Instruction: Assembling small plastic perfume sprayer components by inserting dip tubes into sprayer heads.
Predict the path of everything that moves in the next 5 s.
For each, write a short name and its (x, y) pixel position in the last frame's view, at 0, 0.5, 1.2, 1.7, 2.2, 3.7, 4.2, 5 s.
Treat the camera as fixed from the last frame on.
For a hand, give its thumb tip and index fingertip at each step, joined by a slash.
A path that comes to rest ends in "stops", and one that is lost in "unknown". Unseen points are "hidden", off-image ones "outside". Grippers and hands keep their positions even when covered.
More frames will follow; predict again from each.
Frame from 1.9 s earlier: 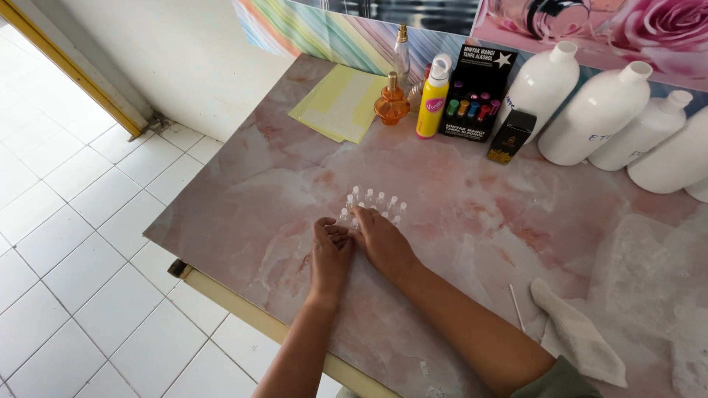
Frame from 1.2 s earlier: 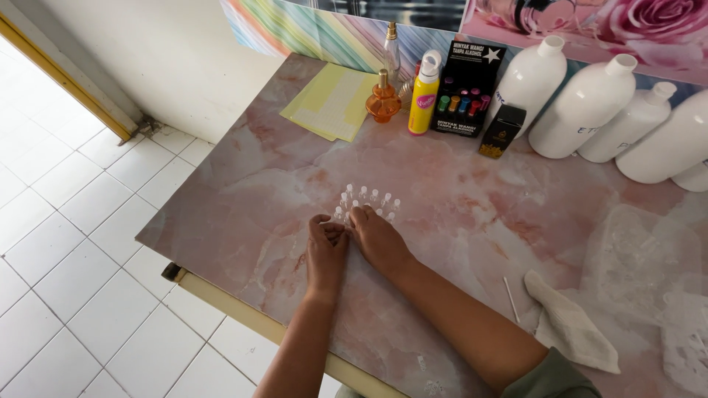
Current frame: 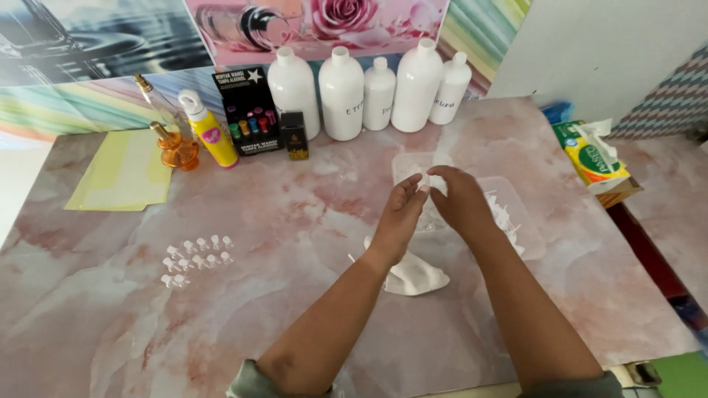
white cotton swab: (352, 259) (352, 259) (352, 259) (356, 263) (358, 261) (371, 253) (376, 254) (375, 258)
small clear perfume vial: (425, 184) (435, 195) (341, 254) (338, 243) (333, 240) (354, 257) stops
left hand: (425, 186)/(417, 177) (434, 204)/(413, 181) (347, 253)/(331, 230) (343, 248)/(335, 233) (339, 246)/(337, 232) (356, 262)/(357, 246) stops
right hand: (434, 192)/(431, 171) (430, 201)/(429, 176) (368, 251)/(367, 238) (359, 278)/(367, 272) (363, 269)/(368, 265) (373, 252)/(368, 243) (378, 259)/(387, 253) (379, 264)/(386, 260)

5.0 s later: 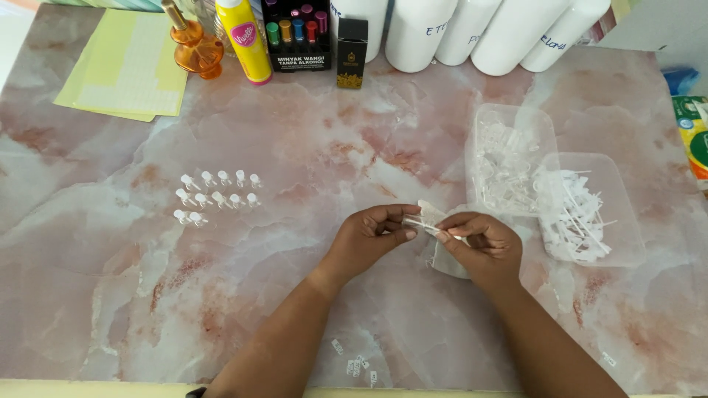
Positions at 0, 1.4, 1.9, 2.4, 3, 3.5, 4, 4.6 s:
white cotton swab: (435, 229) (435, 224) (439, 222) (441, 221) (446, 222) (449, 212) (445, 219) (443, 225)
small clear perfume vial: (410, 222) (408, 217) (414, 219) (415, 219) (420, 223) (423, 212) (420, 227) (418, 228)
left hand: (416, 235)/(417, 210) (412, 226)/(413, 206) (416, 228)/(417, 208) (417, 229)/(417, 207) (415, 217)/(416, 220) (423, 222)/(420, 200) (419, 235)/(418, 216) (417, 240)/(420, 219)
right hand: (439, 237)/(450, 234) (438, 225)/(443, 219) (436, 221)/(442, 220) (437, 220)/(444, 218) (448, 217)/(446, 217) (456, 213)/(453, 211) (451, 213)/(448, 214) (441, 222)/(443, 222)

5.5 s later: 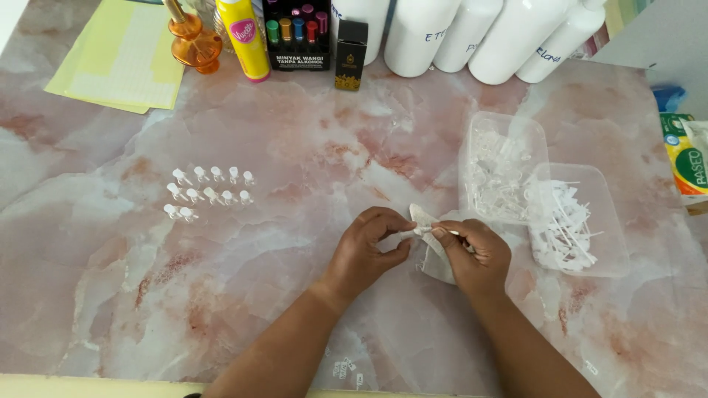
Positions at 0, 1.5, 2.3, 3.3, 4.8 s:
right hand: (435, 228)/(436, 225) (433, 230)/(431, 231) (442, 232)/(439, 226) (439, 228)/(440, 226) (450, 215)/(441, 227)

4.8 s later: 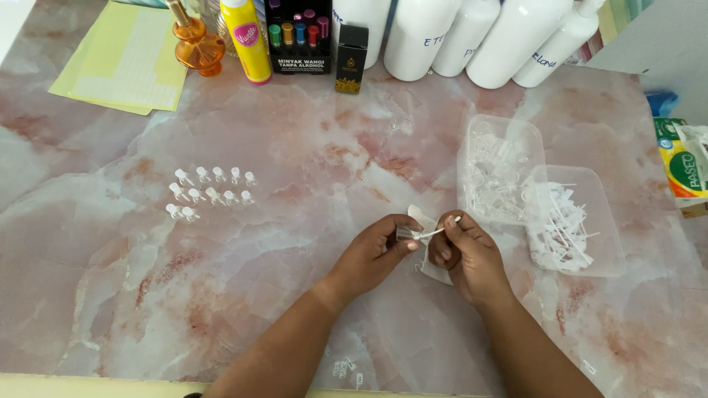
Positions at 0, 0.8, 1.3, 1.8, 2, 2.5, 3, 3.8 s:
left hand: (415, 242)/(419, 225) (422, 249)/(421, 224) (417, 248)/(416, 225) (416, 246)/(417, 226) (414, 243)/(413, 223) (410, 235)/(409, 215) (410, 240)/(409, 219) (416, 246)/(415, 220)
right hand: (449, 216)/(440, 229) (442, 222)/(437, 229) (442, 230)/(438, 228) (437, 235)/(435, 227) (439, 233)/(440, 229) (457, 213)/(450, 220) (462, 223)/(455, 225) (446, 225)/(443, 225)

